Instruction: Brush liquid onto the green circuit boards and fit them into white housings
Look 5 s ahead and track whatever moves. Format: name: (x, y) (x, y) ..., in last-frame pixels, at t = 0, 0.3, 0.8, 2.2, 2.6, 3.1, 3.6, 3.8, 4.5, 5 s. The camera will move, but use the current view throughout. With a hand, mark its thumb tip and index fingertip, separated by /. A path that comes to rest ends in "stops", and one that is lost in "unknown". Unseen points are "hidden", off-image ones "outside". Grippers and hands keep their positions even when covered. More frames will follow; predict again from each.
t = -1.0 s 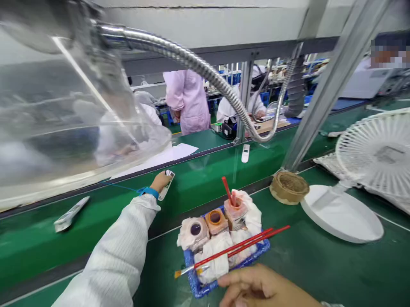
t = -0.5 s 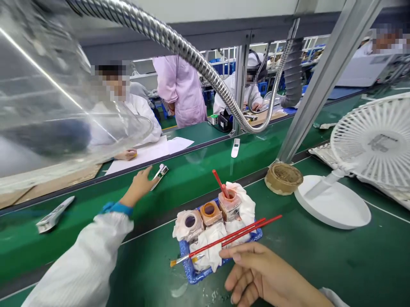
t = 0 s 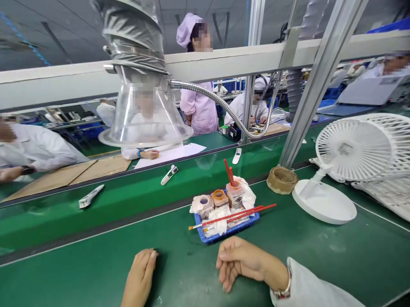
long red paintbrush: (226, 217) (226, 217) (226, 217) (216, 193) (230, 222) (220, 218) (203, 187) (217, 193) (234, 224) (247, 212)
left hand: (156, 256)/(159, 261) (155, 248)/(157, 263) (153, 244)/(154, 259) (161, 248)/(161, 255) (156, 247)/(163, 247) (155, 247)/(162, 244) stops
right hand: (219, 257)/(220, 268) (222, 242)/(221, 249) (231, 222)/(227, 221) (199, 199)/(202, 205) (211, 215)/(208, 221) (202, 213)/(203, 219) (197, 192)/(200, 200) (200, 200)/(202, 203) (219, 222)/(217, 229) (220, 213)/(220, 219)

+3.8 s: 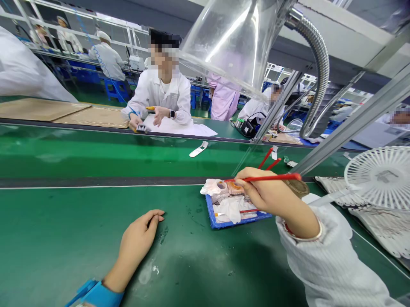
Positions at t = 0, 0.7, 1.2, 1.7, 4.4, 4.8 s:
long red paintbrush: (259, 178) (283, 215) (307, 206) (288, 203) hidden hidden
white housing with green circuit board: (290, 163) (290, 163) (290, 163) (290, 163) hidden (189, 158)
right hand: (239, 181)/(237, 185) (262, 209)/(260, 216) (269, 200)/(264, 207) (269, 196)/(267, 207) unknown

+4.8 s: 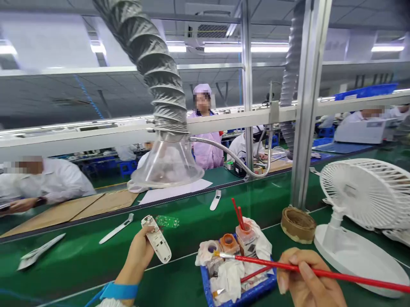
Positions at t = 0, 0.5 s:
white housing with green circuit board: (157, 239) outside
left hand: (156, 226)/(155, 223) (174, 258)/(179, 257)

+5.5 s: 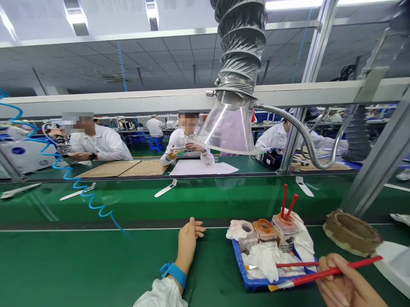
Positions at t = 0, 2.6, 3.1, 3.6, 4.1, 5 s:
long red paintbrush: hidden hidden hidden (318, 273) (315, 279) (309, 276)
left hand: (195, 216)/(200, 224) (188, 216)/(199, 233) (196, 216)/(207, 232) unknown

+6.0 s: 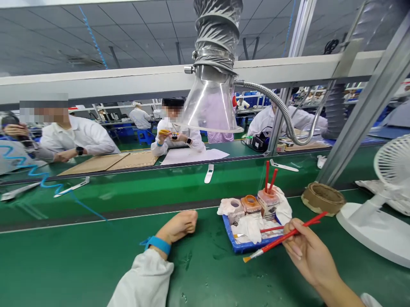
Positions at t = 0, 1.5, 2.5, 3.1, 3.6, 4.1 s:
long red paintbrush: (285, 237) (286, 231) (285, 227) (283, 229) stops
left hand: (200, 214)/(194, 225) (226, 218)/(224, 230) (227, 217)/(224, 229) (228, 218)/(225, 227) (229, 219)/(225, 228) (225, 216)/(225, 226)

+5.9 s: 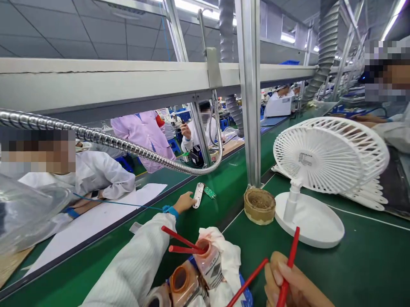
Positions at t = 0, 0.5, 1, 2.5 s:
white housing with green circuit board: (199, 195) (130, 246) hidden hidden
left hand: (196, 195)/(195, 193) (150, 250)/(153, 232) unknown

